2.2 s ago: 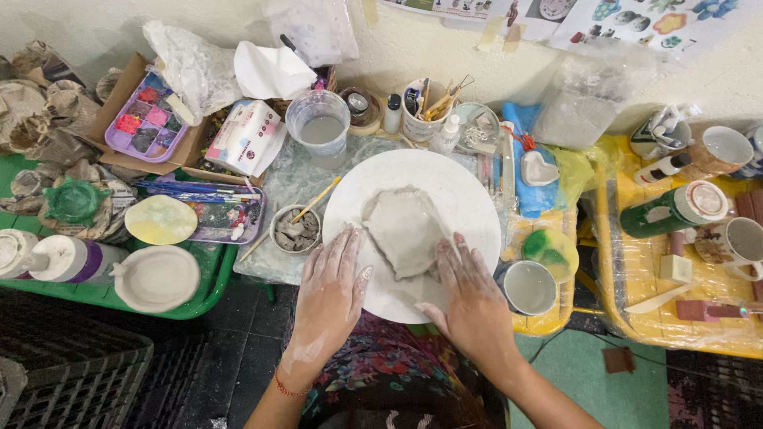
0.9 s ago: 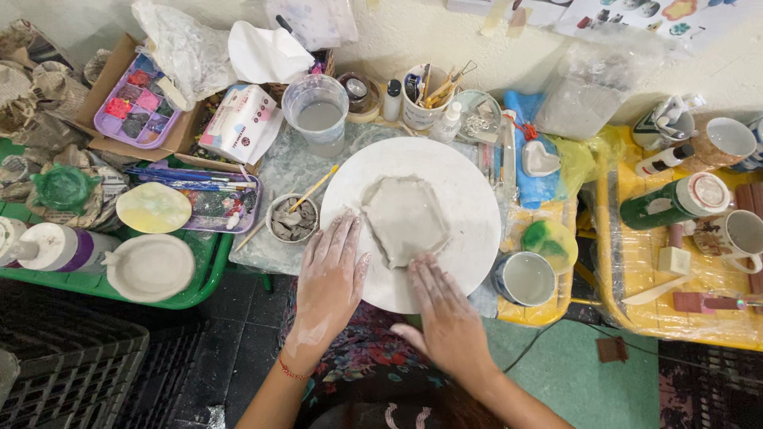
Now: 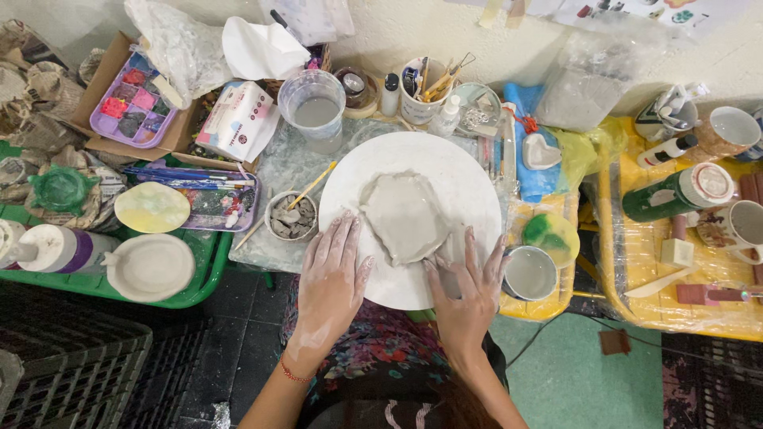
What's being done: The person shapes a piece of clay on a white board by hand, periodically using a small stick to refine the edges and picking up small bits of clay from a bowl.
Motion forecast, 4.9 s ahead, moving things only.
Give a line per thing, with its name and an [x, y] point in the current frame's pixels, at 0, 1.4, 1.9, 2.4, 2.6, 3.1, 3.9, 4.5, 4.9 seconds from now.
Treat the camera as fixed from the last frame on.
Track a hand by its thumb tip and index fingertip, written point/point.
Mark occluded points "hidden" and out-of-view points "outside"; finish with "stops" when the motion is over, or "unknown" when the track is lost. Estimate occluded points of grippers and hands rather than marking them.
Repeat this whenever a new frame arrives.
left hand: [370, 261]/[354, 219] [384, 283]/[370, 243] [387, 289]/[378, 248] [352, 261]/[338, 223] [351, 255]/[337, 217] [347, 262]/[338, 218] [344, 263]/[337, 219] [344, 265]/[334, 221] [346, 272]/[336, 225]
right hand: [430, 268]/[438, 262] [475, 275]/[495, 244] [436, 260]/[458, 228] [496, 278]/[505, 290] [462, 280]/[475, 268] [429, 265]/[471, 210] [427, 263]/[462, 180] [439, 282]/[451, 256] [434, 265]/[450, 259]

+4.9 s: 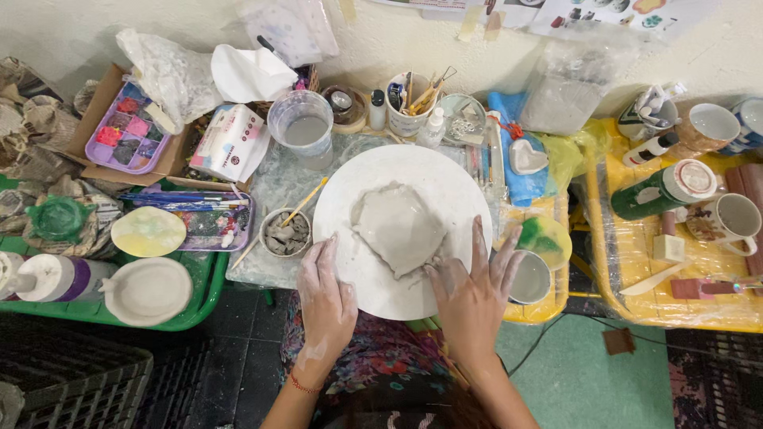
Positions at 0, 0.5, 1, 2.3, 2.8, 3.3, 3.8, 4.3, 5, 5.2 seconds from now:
left hand: [344, 282]/[331, 237] [345, 283]/[333, 238] [346, 289]/[334, 248] [366, 305]/[362, 264] [353, 286]/[336, 255] [349, 285]/[338, 249] [347, 287]/[337, 252] [349, 286]/[337, 256] [350, 280]/[338, 251] [345, 276]/[335, 247]
right hand: [429, 271]/[445, 265] [447, 275]/[459, 265] [437, 290]/[456, 258] [436, 259]/[450, 225] [423, 272]/[444, 249] [433, 277]/[449, 238] [452, 265]/[470, 246] [426, 282]/[447, 242] [428, 272]/[435, 178] [420, 273]/[429, 188]

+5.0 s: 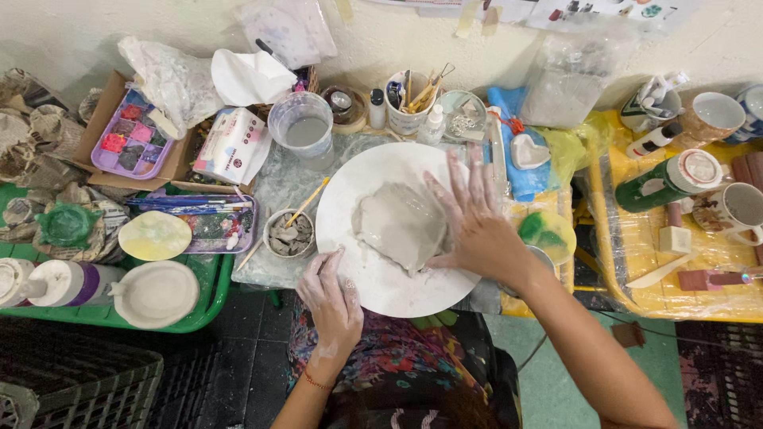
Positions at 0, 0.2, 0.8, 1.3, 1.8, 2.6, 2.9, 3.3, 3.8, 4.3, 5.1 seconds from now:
right hand: [427, 269]/[432, 174] [420, 270]/[427, 185] [522, 276]/[530, 268] [496, 279]/[504, 274] [418, 275]/[408, 208] [424, 268]/[419, 194] [419, 273]/[410, 202] [415, 273]/[404, 216] [547, 267]/[547, 270] [525, 277]/[536, 280] [403, 273]/[424, 201]

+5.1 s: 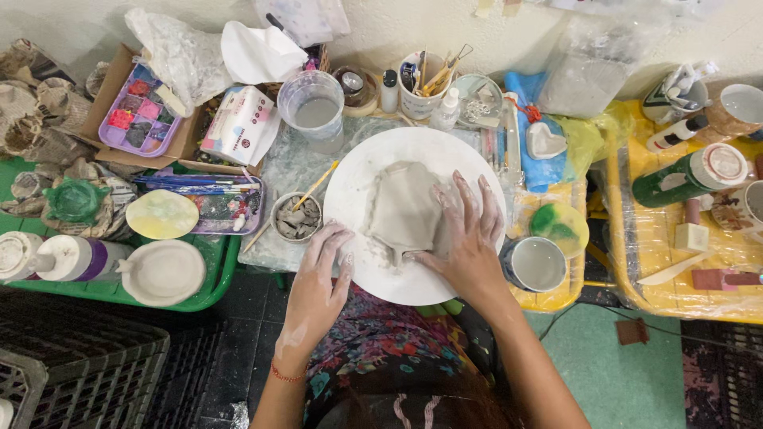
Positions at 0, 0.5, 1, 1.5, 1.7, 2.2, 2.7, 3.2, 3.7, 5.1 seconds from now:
left hand: [350, 262]/[348, 232] [348, 260]/[347, 227] [349, 259]/[347, 225] [348, 259]/[348, 222] [347, 258]/[348, 222] [349, 259]/[348, 222] [346, 257]/[347, 223] [351, 261]/[350, 225] [354, 266]/[351, 229] [362, 284]/[355, 256]
right hand: [411, 262]/[437, 188] [409, 258]/[424, 198] [408, 258]/[423, 201] [406, 258]/[421, 201] [400, 258]/[412, 197] [418, 255]/[432, 201] [442, 264]/[454, 260] [419, 259]/[445, 225] [429, 259]/[453, 219] [462, 264]/[465, 259]

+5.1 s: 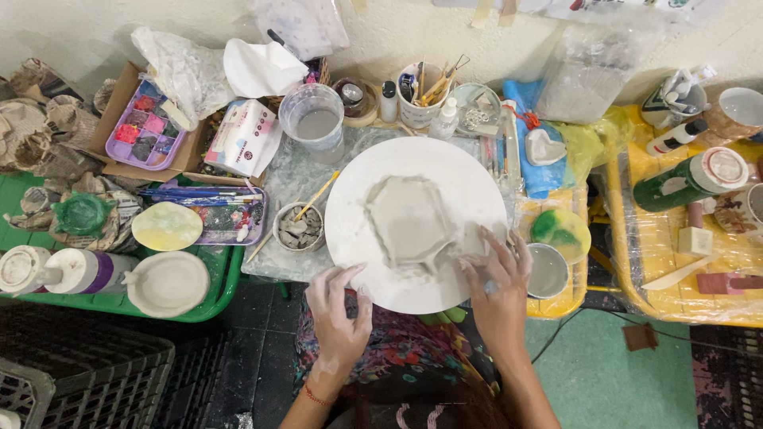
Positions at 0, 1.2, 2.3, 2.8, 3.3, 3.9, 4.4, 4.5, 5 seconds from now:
left hand: [364, 291]/[357, 264] [374, 288]/[361, 254] [354, 267]/[351, 236] [361, 275]/[356, 245] [364, 278]/[358, 248] [363, 278]/[358, 250] [382, 290]/[370, 256] [389, 293]/[376, 259] [403, 301]/[389, 270]
right hand: [465, 269]/[468, 265] [450, 262]/[453, 230] [426, 292]/[428, 250] [417, 300]/[424, 255] [419, 304]/[430, 260] [420, 304]/[439, 258] [413, 307]/[444, 258] [413, 304]/[446, 255] [418, 297]/[453, 254]

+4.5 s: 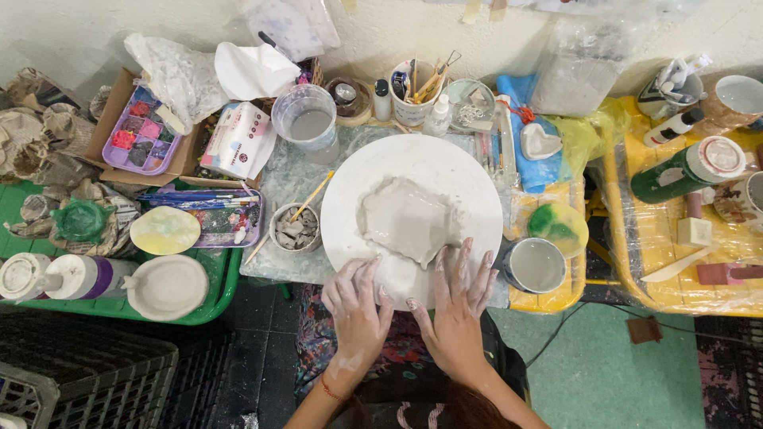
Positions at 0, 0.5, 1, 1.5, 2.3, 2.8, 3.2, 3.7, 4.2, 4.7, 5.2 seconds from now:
left hand: [386, 292]/[372, 258] [400, 300]/[386, 269] [408, 303]/[401, 282] [403, 300]/[398, 278] [404, 303]/[400, 281] [401, 304]/[395, 280] [401, 303]/[397, 279] [400, 303]/[397, 280] [416, 329]/[417, 316] [399, 331]/[402, 304] [413, 318]/[410, 290]
right hand: [410, 302]/[442, 253] [415, 295]/[449, 252] [430, 288]/[440, 246] [441, 277]/[454, 243] [438, 256]/[447, 206] [407, 264]/[410, 205] [420, 266]/[432, 200] [406, 261]/[418, 198] [434, 272]/[462, 221] [457, 283]/[481, 238] [447, 274]/[467, 235]

